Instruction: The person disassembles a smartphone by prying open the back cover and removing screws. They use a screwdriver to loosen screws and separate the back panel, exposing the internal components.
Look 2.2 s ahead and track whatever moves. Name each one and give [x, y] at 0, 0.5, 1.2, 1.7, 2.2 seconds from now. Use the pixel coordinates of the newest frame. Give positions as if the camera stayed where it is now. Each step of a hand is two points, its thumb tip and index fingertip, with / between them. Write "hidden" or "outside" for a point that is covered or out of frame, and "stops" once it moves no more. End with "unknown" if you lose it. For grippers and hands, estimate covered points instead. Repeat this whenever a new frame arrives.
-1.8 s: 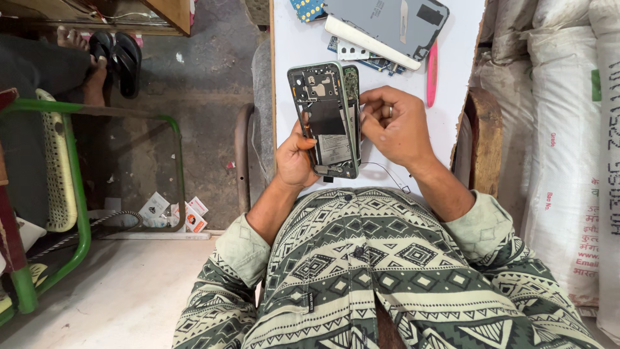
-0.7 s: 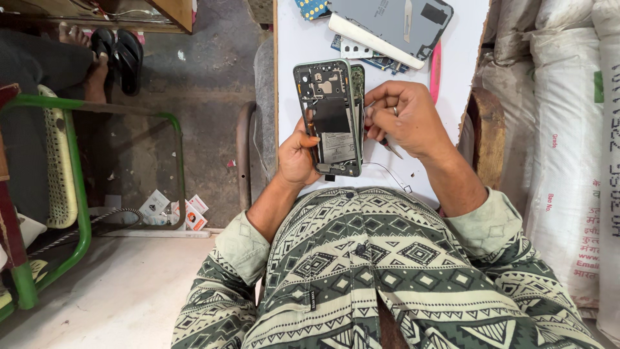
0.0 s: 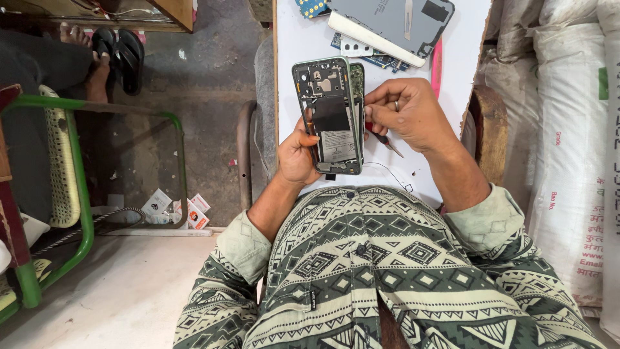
right hand: [366, 109]/[363, 103] [370, 109]/[367, 102] [364, 112]/[364, 103] [365, 123]/[361, 103] [365, 126]/[359, 101]

